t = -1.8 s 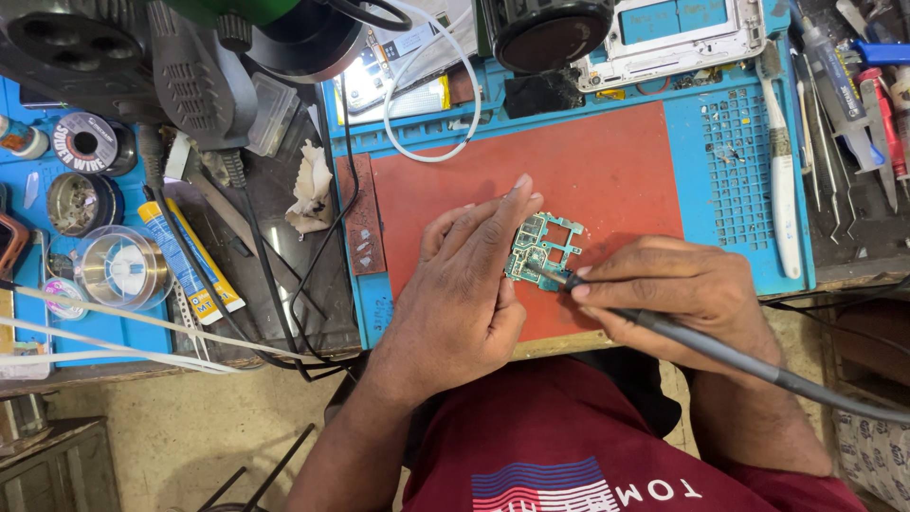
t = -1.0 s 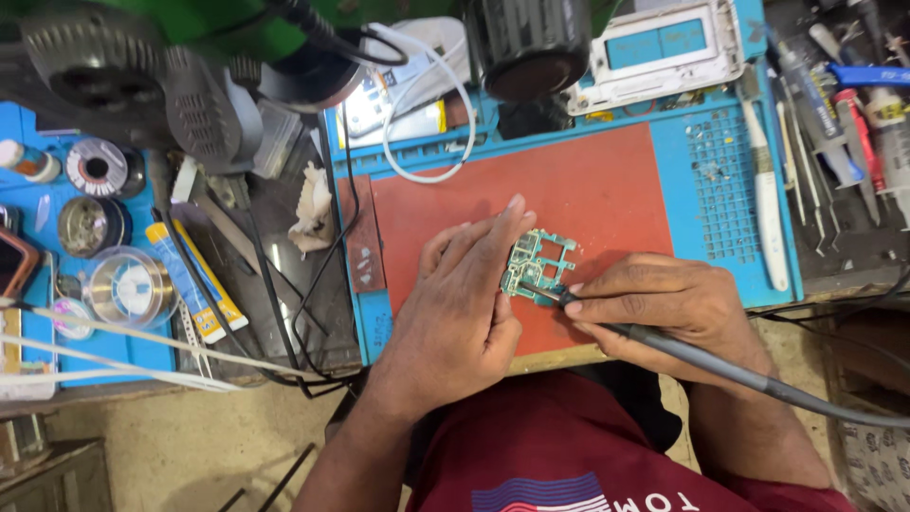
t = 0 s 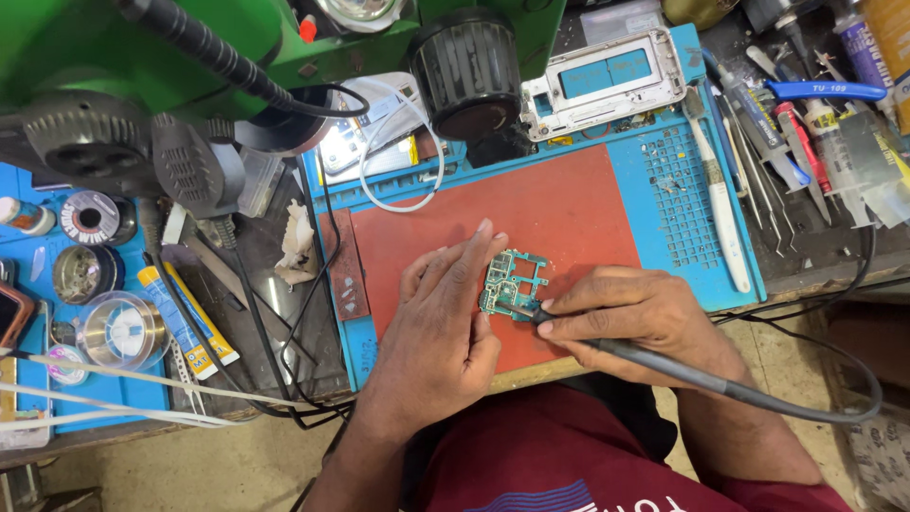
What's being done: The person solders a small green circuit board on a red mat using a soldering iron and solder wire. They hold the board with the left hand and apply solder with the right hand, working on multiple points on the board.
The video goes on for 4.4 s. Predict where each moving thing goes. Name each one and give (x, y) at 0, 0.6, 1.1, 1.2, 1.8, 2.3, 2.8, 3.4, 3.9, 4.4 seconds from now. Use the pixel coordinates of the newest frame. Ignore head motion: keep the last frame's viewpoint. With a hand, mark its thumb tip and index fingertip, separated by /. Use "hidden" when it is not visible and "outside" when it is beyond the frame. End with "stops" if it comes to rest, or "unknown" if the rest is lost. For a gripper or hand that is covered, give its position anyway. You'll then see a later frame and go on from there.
right hand: (564, 350)/(547, 331) (572, 352)/(554, 330) (568, 350)/(554, 331) (568, 352)/(552, 331) (565, 331)/(556, 311) (560, 335)/(553, 312) (559, 333)/(553, 310) (562, 335)/(555, 317) (565, 344)/(552, 327) (567, 353)/(552, 340)

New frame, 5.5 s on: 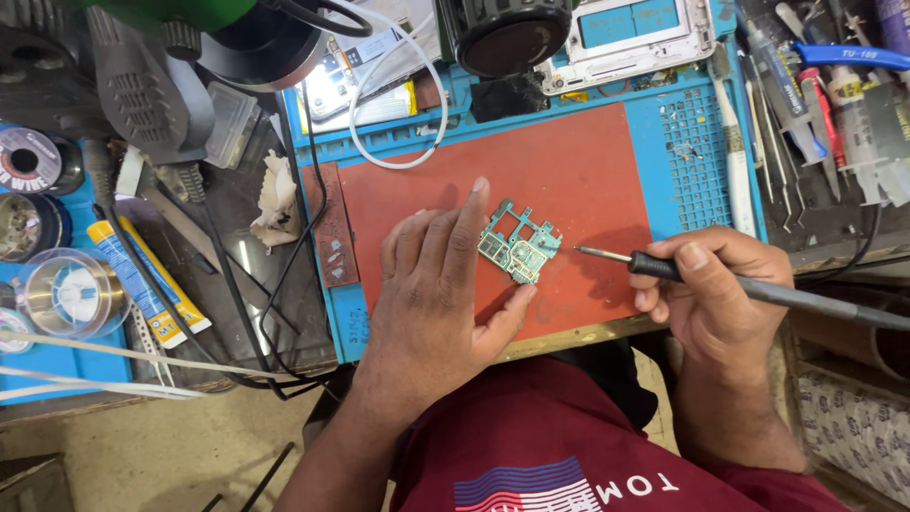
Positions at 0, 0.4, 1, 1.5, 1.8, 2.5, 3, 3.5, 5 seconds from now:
black and grey soldering iron: (739, 286) (725, 295) (689, 320) (653, 329) (652, 329) (656, 325) (649, 333) (651, 323) (645, 325)
right hand: (694, 250)/(666, 258) (674, 273)/(661, 262) (626, 299)/(630, 271) (589, 307)/(594, 276) (587, 307)/(593, 279) (590, 303)/(597, 273) (583, 306)/(588, 283) (586, 301)/(592, 275) (583, 302)/(587, 273)

